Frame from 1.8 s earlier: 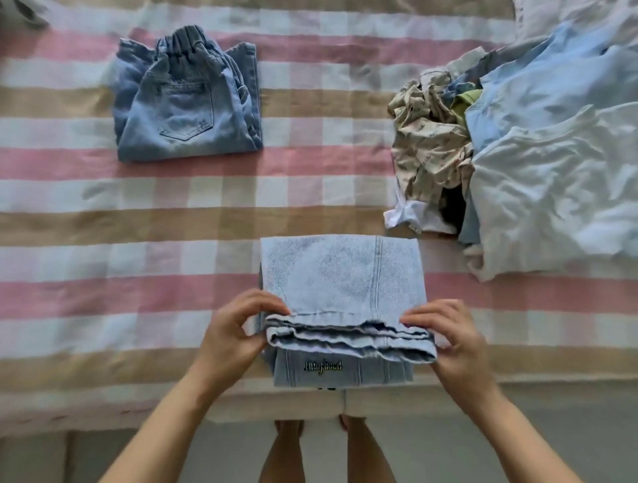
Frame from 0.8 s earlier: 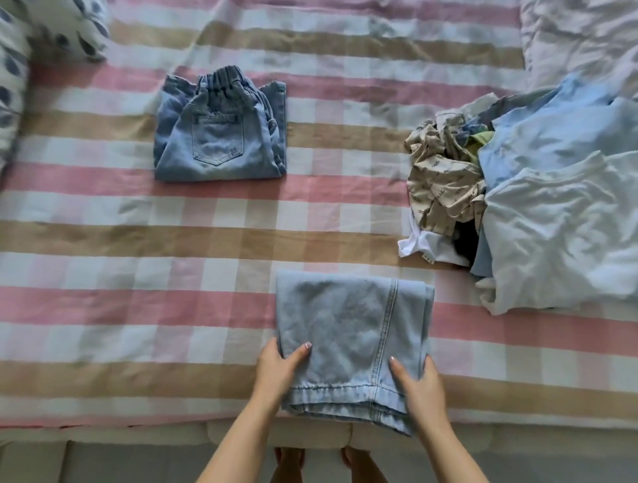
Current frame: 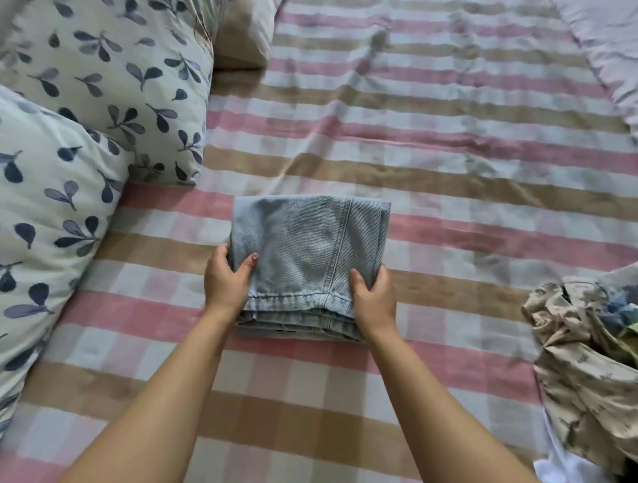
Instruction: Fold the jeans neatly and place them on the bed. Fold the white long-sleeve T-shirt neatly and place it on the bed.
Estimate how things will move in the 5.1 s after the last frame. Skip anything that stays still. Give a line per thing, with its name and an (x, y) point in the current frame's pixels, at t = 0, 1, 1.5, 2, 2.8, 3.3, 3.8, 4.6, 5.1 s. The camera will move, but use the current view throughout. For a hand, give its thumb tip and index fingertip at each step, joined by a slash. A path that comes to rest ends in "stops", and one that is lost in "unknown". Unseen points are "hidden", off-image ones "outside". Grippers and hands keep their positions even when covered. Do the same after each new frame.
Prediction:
light-wash denim jeans: (307, 259) (297, 251) (300, 244) stops
left hand: (253, 256)/(240, 252) (343, 265)/(344, 241) outside outside outside outside outside unknown
right hand: (352, 269)/(358, 270) (360, 266)/(361, 250) outside outside outside outside outside unknown

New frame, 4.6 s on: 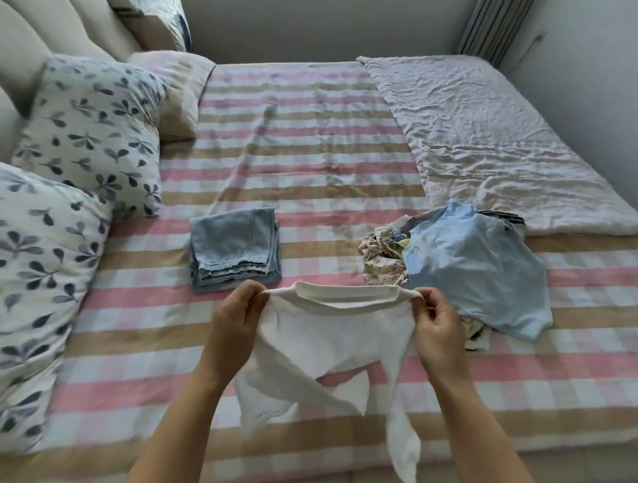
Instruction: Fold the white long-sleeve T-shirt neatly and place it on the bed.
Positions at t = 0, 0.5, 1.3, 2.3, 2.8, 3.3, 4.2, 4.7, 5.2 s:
white long-sleeve T-shirt: (334, 339) (312, 352) (312, 393) (309, 349) (295, 349) (314, 342) (307, 353) (309, 356) (302, 359)
left hand: (265, 294)/(268, 304) (186, 333)/(198, 328) (246, 321)/(246, 329) (294, 299)/(294, 298) (381, 343)/(392, 334) (380, 331)/(377, 328) (354, 312)/(356, 307) (222, 385)/(220, 375) (224, 402)/(222, 407)
right hand: (413, 294)/(404, 295) (386, 313)/(374, 307) (352, 313)/(351, 315) (346, 287)/(347, 285) (404, 383)/(410, 382) (435, 399)/(438, 407) (429, 339)/(433, 331) (267, 361)/(261, 360) (233, 371)/(240, 381)

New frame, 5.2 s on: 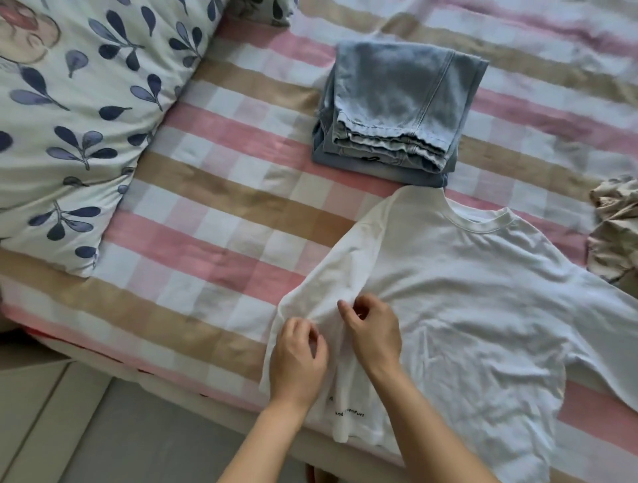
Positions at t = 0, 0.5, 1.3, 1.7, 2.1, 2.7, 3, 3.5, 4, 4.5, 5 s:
white long-sleeve T-shirt: (464, 334) (453, 329) (446, 307) (450, 298) (458, 306) (452, 327) (452, 327) (451, 325) (445, 324) (444, 335) (443, 335)
left hand: (318, 333)/(315, 340) (328, 320)/(304, 310) (187, 237)/(188, 239) (165, 170)/(164, 174) (190, 198)/(181, 191) (321, 420)/(325, 396) (313, 419)/(317, 392) (296, 403)/(295, 391) (293, 408)/(297, 395) (288, 419)/(283, 397) (302, 363)/(298, 362)
right hand: (341, 297)/(350, 316) (321, 290)/(319, 288) (361, 276)/(349, 265) (327, 234)/(343, 203) (351, 242)/(359, 221) (513, 469)/(530, 468) outside/(525, 482) outside outside outside outside

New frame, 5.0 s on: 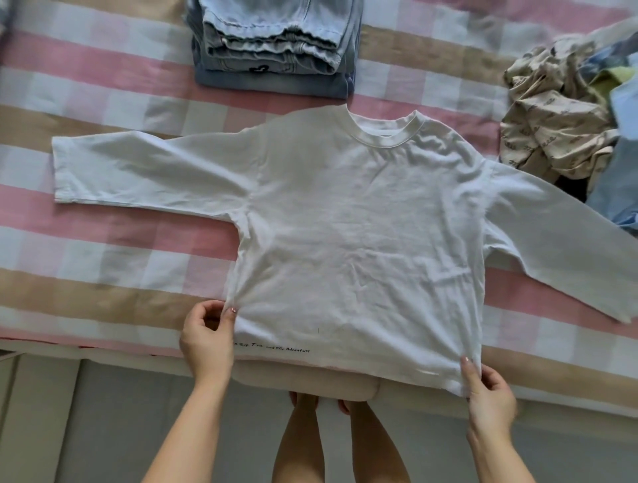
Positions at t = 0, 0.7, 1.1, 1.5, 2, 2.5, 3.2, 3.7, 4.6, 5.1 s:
white long-sleeve T-shirt: (364, 249) (357, 232) (344, 226) (334, 226) (367, 242) (358, 240) (359, 226) (446, 224) (356, 244) (359, 247)
left hand: (230, 304)/(225, 304) (97, 185)/(88, 187) (46, 180)/(36, 172) (181, 173)/(190, 151) (323, 170)/(329, 136) (321, 159)/(300, 125) (605, 273)/(620, 254) outside (283, 151)/(287, 153) (283, 221)/(277, 204)
right hand: (465, 359)/(468, 358) (188, 193)/(178, 173) (127, 189)/(127, 167) (162, 139)/(162, 140) (424, 173)/(419, 173) (432, 193)/(455, 171) (633, 294)/outside outside (449, 177)/(469, 166) (451, 255)/(458, 239)

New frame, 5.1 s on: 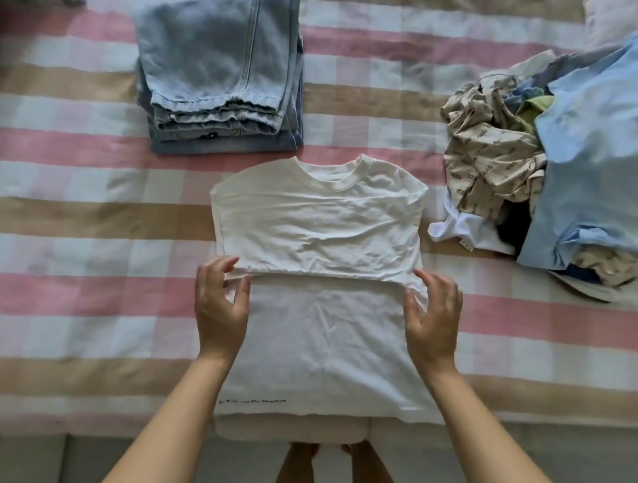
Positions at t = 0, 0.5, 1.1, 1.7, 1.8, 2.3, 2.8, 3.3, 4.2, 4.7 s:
white long-sleeve T-shirt: (324, 289) (324, 289) (322, 287) (321, 272) (318, 262) (319, 233) (318, 232) (318, 284) (303, 290) (296, 287)
left hand: (243, 274)/(234, 258) (261, 419)/(262, 384) (227, 392)/(239, 380) (199, 332)/(199, 332) (192, 297)/(189, 296) (209, 171)/(210, 184) (221, 258)/(214, 275) (212, 324)/(206, 339) (447, 270)/(423, 251) (407, 247)/(415, 239)
right hand: (410, 288)/(416, 270) (409, 419)/(401, 390) (435, 417)/(419, 390) (462, 337)/(457, 327) (462, 301)/(461, 292) (441, 156)/(435, 185) (413, 261)/(416, 269) (412, 330)/(420, 329) (417, 338)/(427, 335) (399, 348)/(407, 338)

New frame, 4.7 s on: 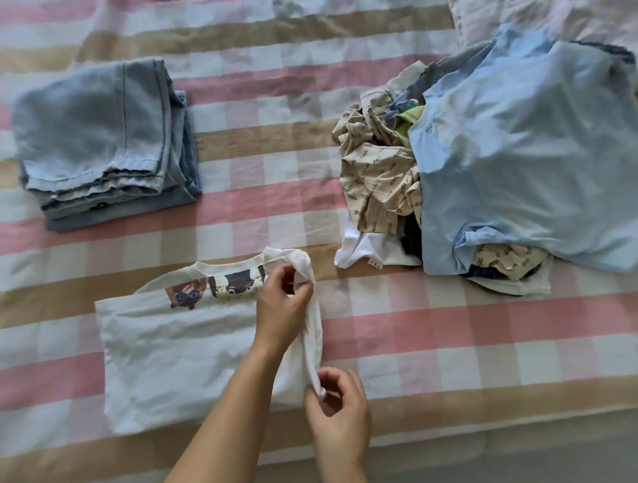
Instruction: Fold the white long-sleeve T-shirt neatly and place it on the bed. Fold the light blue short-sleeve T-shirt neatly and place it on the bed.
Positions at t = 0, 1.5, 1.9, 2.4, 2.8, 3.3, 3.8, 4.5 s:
white long-sleeve T-shirt: (204, 344) (187, 322) (110, 132) (123, 140) (101, 138) stops
light blue short-sleeve T-shirt: (528, 154) (528, 154) (528, 154) (528, 154) (528, 154) (528, 154) (532, 175) (517, 196)
left hand: (306, 283)/(309, 274) (104, 320)/(91, 307) outside (53, 118)/(8, 87) (283, 140)/(290, 128) (445, 156)/(435, 141) (499, 144)/(515, 133) (587, 219)/(580, 127)
right hand: (309, 389)/(304, 382) (177, 311)/(177, 295) (81, 84)/(92, 79) (137, 110)/(160, 101) (308, 129)/(301, 118) (476, 158)/(470, 151) (494, 158)/(499, 118) outside

